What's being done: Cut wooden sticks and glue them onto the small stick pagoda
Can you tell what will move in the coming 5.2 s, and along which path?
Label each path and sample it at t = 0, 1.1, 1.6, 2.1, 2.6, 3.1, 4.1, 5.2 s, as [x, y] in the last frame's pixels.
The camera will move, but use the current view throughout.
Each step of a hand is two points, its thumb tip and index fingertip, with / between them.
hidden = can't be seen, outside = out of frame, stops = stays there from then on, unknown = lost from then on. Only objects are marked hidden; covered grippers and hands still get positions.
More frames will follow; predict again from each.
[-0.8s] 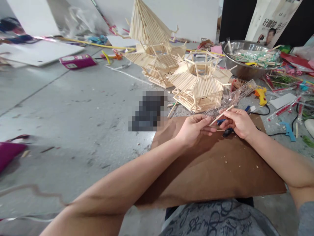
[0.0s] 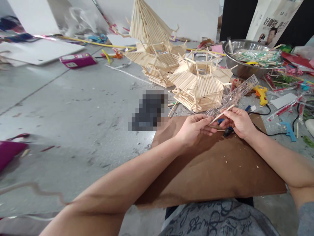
right hand: [223, 112]/[222, 113] [223, 112]/[222, 113] [223, 111]/[222, 113] [223, 111]/[222, 113] [222, 112]/[221, 113] [218, 116]/[217, 116] [220, 114]/[218, 114] [220, 114]/[219, 115]

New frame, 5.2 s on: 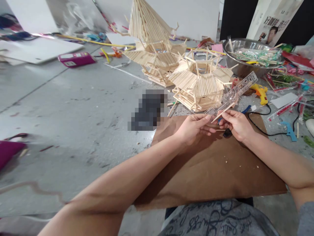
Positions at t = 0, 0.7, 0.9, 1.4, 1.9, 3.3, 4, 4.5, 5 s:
clear plastic ruler: [234, 93] [227, 106] [232, 106] stops
wooden stick: [223, 113] [223, 113] [222, 115] [218, 120] [217, 121] [212, 105] [220, 107] stops
blue cutting pliers: [228, 130] [228, 130] [228, 130] [228, 130] [228, 130] [255, 94] [249, 102] [255, 101] [236, 111]
left hand: [214, 116]/[217, 121] [207, 118]/[206, 111] [211, 120]/[209, 115] [218, 120]/[218, 129] [217, 122]/[218, 128] [211, 105]/[216, 107] [219, 113]/[220, 117] [220, 112]/[221, 117] [220, 110]/[220, 113]
right hand: [221, 113]/[219, 115] [221, 113]/[219, 113] [219, 116]/[216, 116] [215, 123]/[211, 122] [214, 125]/[210, 126] [255, 110]/[256, 102] [245, 118]/[231, 110] [239, 119]/[239, 106] [235, 124]/[234, 109]

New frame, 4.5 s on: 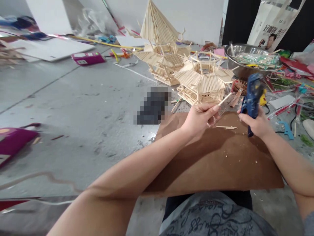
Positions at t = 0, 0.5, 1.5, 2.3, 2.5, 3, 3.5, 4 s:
wooden stick: [222, 102] [221, 102] [225, 108] stops
blue cutting pliers: [253, 98] [235, 109] [229, 116] stops
left hand: [221, 107]/[221, 113] [221, 105]/[221, 108] [225, 112]/[219, 122] [222, 114]/[219, 121] [222, 111]/[221, 117] [225, 112]/[220, 119] [224, 114]/[217, 120] [225, 113]/[224, 120]
right hand: [238, 115]/[238, 104] [235, 121]/[234, 107] [232, 126]/[228, 114] [232, 126]/[231, 117] [231, 126]/[230, 116] [232, 126]/[229, 114] [232, 127]/[229, 112] [232, 127]/[230, 116]

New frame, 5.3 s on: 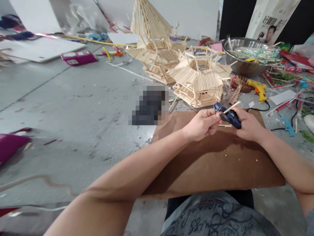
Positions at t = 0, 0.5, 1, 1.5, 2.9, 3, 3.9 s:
wooden stick: [228, 110] [229, 111] [228, 112] [226, 109] [221, 110] [222, 111] [224, 119]
blue cutting pliers: [230, 116] [230, 116] [230, 117] [229, 116] [235, 112] [235, 114] [233, 109]
left hand: [225, 116]/[218, 123] [224, 118]/[214, 121] [224, 118]/[213, 122] [225, 117]/[216, 121] [216, 112]/[215, 119] [217, 113]/[216, 120] [219, 122]/[218, 126]
right hand: [234, 126]/[227, 113] [234, 125]/[229, 113] [232, 126]/[228, 113] [232, 125]/[229, 114] [230, 117]/[235, 102] [237, 109]/[239, 96] [225, 123]/[227, 123]

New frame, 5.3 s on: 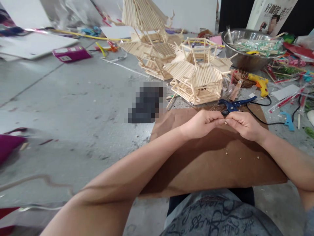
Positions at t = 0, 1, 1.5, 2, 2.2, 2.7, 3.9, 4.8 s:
wooden stick: [225, 119] [218, 114] [220, 118] stops
left hand: [225, 122]/[218, 128] [221, 114]/[220, 114] [223, 116]/[219, 118] [224, 118]/[224, 122] [226, 119]/[225, 123] [225, 117]/[224, 123] [223, 118]/[224, 123] [224, 120]/[222, 122]
right hand: [226, 120]/[231, 128] [223, 115]/[222, 114] [221, 118]/[221, 118] [220, 120]/[223, 116] [220, 121]/[224, 116] [221, 119]/[224, 116] stops

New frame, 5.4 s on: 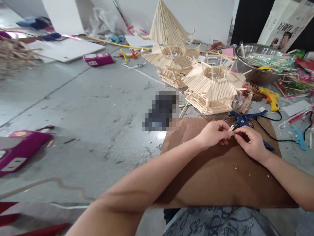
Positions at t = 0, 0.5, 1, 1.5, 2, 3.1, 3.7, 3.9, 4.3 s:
wooden stick: [230, 130] [231, 131] [227, 124] [219, 122] [210, 126] stops
left hand: [234, 134]/[230, 134] [233, 132]/[233, 135] [231, 126]/[228, 128] [220, 124]/[218, 127] [209, 127]/[208, 130] [174, 107]/[166, 98] [170, 104]/[160, 89] [187, 99]/[184, 94] [177, 93]/[176, 93]
right hand: [235, 137]/[233, 135] [237, 137]/[233, 134] [227, 204]/[207, 175] [225, 172]/[219, 161] [238, 130]/[237, 130] [236, 133]/[235, 132] stops

